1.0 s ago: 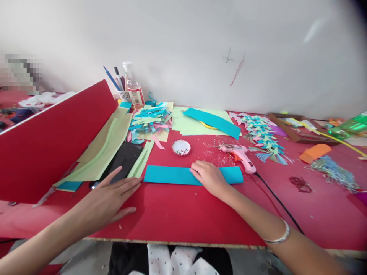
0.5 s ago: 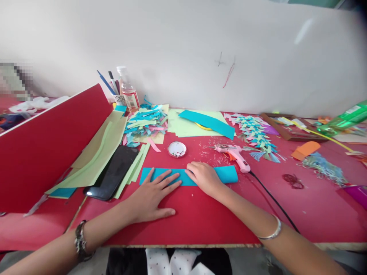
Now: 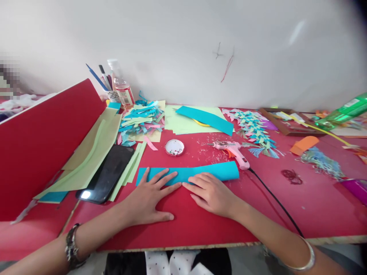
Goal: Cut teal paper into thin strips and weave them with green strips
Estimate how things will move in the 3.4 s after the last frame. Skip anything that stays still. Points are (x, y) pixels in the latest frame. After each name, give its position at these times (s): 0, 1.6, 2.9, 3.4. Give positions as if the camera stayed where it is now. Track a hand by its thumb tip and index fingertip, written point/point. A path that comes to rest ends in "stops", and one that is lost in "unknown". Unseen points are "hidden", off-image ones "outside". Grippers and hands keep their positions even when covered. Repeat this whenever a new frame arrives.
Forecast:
long folded teal paper strip: (188, 174) (187, 175) (170, 174) (172, 186)
left hand: (174, 218)/(182, 184) (174, 178)/(178, 177) (160, 164)/(159, 164) (173, 170)/(163, 175)
right hand: (193, 196)/(183, 186) (196, 185)/(192, 178) (207, 171)/(202, 161) (181, 175)/(190, 184)

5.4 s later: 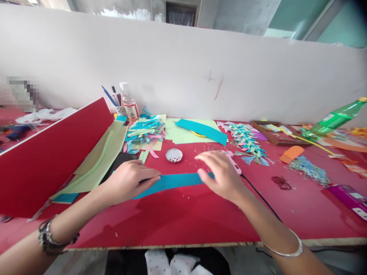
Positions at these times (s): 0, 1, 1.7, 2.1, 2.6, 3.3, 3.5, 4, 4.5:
long folded teal paper strip: (172, 182) (196, 180) (177, 185) (157, 183) (185, 185) (182, 173) (179, 189) (182, 191) (186, 182)
right hand: (202, 168)/(198, 163) (210, 177)/(214, 185) (202, 176)/(202, 183) (217, 167)/(215, 170) (207, 179)/(209, 184) (194, 171)/(197, 171) (194, 153)/(200, 152) (172, 145)/(178, 136) (193, 126)/(194, 134)

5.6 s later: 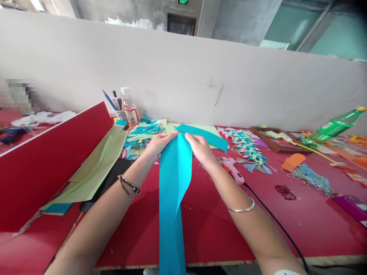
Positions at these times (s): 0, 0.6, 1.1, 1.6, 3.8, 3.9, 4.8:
long folded teal paper strip: (172, 195) (170, 198) (174, 193) (177, 193) (177, 151) (179, 152) (178, 144)
left hand: (179, 133)/(177, 141) (176, 132)/(171, 141) (177, 132)/(172, 139) (170, 127)/(164, 136) (178, 137)/(166, 146) (178, 136)/(168, 144) (179, 133)/(174, 143)
right hand: (186, 133)/(190, 145) (184, 135)/(191, 148) (187, 135)/(192, 147) (190, 133)/(200, 143) (188, 139)/(202, 145) (190, 135)/(204, 144) (200, 126)/(210, 139)

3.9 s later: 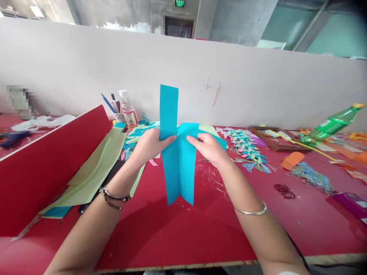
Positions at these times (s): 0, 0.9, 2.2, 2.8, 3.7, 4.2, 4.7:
long folded teal paper strip: (177, 153) (175, 145) (170, 129) (168, 142) (166, 133) (155, 127) (158, 133)
teal paper strip: hidden hidden hidden (190, 143) (192, 137) (227, 130) (200, 132)
left hand: (175, 138)/(165, 146) (176, 135)/(172, 145) (180, 140)/(182, 139) (173, 129)/(171, 136) (172, 129)/(165, 137) (160, 122)/(154, 129) (164, 130)/(148, 140)
right hand: (187, 137)/(201, 144) (197, 127)/(207, 140) (199, 125)/(201, 138) (194, 129)/(203, 141) (195, 128)/(208, 141) (232, 117)/(232, 117) (207, 140)/(206, 137)

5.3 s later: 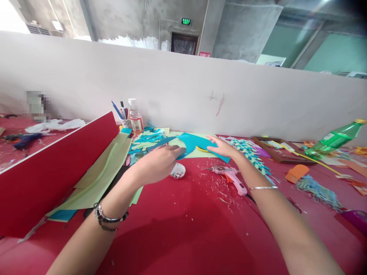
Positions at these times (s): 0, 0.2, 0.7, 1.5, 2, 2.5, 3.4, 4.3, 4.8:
long folded teal paper strip: (175, 145) (197, 168) (194, 201) (188, 192) (200, 224) (194, 205) (192, 217) (187, 217) (188, 216)
left hand: (174, 158)/(184, 157) (184, 183)/(185, 177) (174, 213)/(180, 208) (175, 198)/(176, 199) (172, 234)/(174, 236) (168, 202)/(174, 199) (165, 220)/(160, 222) (162, 216)/(159, 219) (160, 213)/(160, 215)
right hand: (209, 148)/(205, 137) (206, 161)/(198, 143) (195, 213)/(191, 213) (200, 195)/(193, 192) (207, 234)/(198, 229) (208, 206)/(202, 204) (183, 219)/(188, 222) (183, 214)/(189, 216) (183, 212)/(188, 216)

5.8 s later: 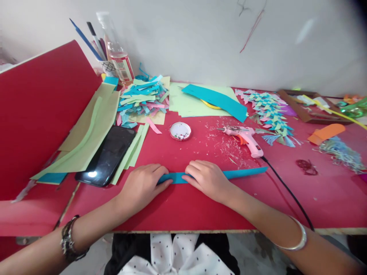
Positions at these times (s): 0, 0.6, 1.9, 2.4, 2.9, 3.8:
long folded teal paper strip: (192, 177) (192, 176) (198, 177) (198, 177) (203, 176) (203, 175)
left hand: (169, 179)/(164, 178) (158, 177)/(164, 172) (177, 213)/(177, 184) (179, 213)/(177, 183) (189, 218)/(189, 182) (190, 215)/(190, 180)
right hand: (183, 177)/(191, 178) (183, 176)/(190, 176) (190, 178)/(196, 177) (191, 176)/(197, 177) (205, 173)/(210, 176) (204, 170)/(210, 174)

